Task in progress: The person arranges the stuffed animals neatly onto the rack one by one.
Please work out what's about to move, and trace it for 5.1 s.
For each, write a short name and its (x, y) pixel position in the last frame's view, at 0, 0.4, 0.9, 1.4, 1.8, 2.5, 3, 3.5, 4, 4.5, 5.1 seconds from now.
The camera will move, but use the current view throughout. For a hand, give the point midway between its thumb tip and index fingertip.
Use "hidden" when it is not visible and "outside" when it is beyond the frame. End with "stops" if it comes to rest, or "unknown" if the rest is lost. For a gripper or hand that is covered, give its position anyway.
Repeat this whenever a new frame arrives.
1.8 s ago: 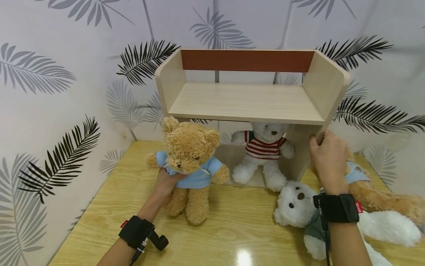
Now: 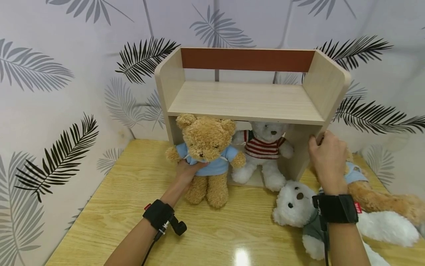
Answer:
tan teddy bear in blue T-shirt: (208, 159) (211, 157) (213, 154) (214, 151) (214, 149) (214, 145) stops
left hand: (205, 155) (208, 152) (210, 149) (211, 146) (210, 143) (209, 138) (208, 136) (208, 136) (209, 135) (209, 136) (205, 140)

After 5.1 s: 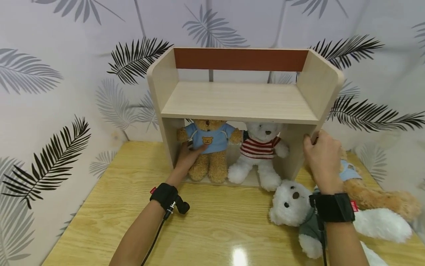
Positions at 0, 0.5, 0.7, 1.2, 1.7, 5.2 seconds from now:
left hand: (201, 141) (196, 144) (194, 147) (192, 156) (177, 150) (178, 139)
right hand: (304, 140) (303, 139) (303, 139) (303, 139) (303, 139) (317, 206)

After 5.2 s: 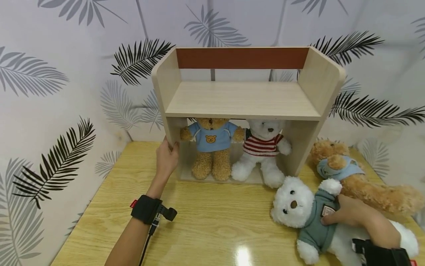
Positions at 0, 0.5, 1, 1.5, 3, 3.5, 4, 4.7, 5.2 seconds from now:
white teddy bear in green sweater: (323, 220) (316, 223) (302, 220) (293, 196) (279, 129) (272, 111) (258, 92) (247, 67) (227, 54)
right hand: (320, 202) (312, 205) (295, 205) (288, 184) (278, 121) (272, 101) (259, 86) (250, 61) (233, 51)

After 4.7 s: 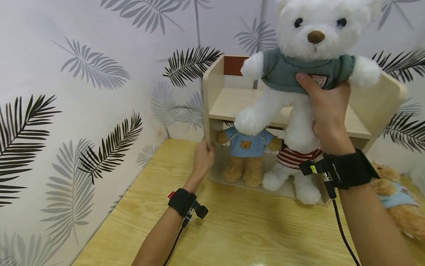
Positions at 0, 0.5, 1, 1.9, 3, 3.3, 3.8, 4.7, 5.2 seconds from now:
white teddy bear in green sweater: (305, 78) (288, 64) (278, 59) (260, 55) (250, 58) stops
right hand: (303, 72) (288, 61) (280, 58) (265, 57) (256, 60) (253, 65) (257, 72) (265, 82) (277, 85)

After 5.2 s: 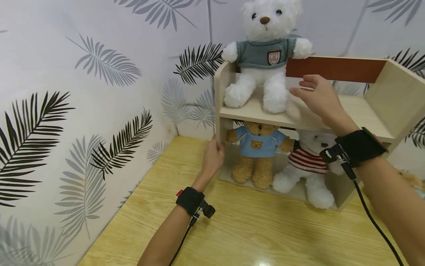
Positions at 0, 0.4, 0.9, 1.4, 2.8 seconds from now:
right hand: (292, 84) (308, 88) (319, 97) (333, 107) (381, 126)

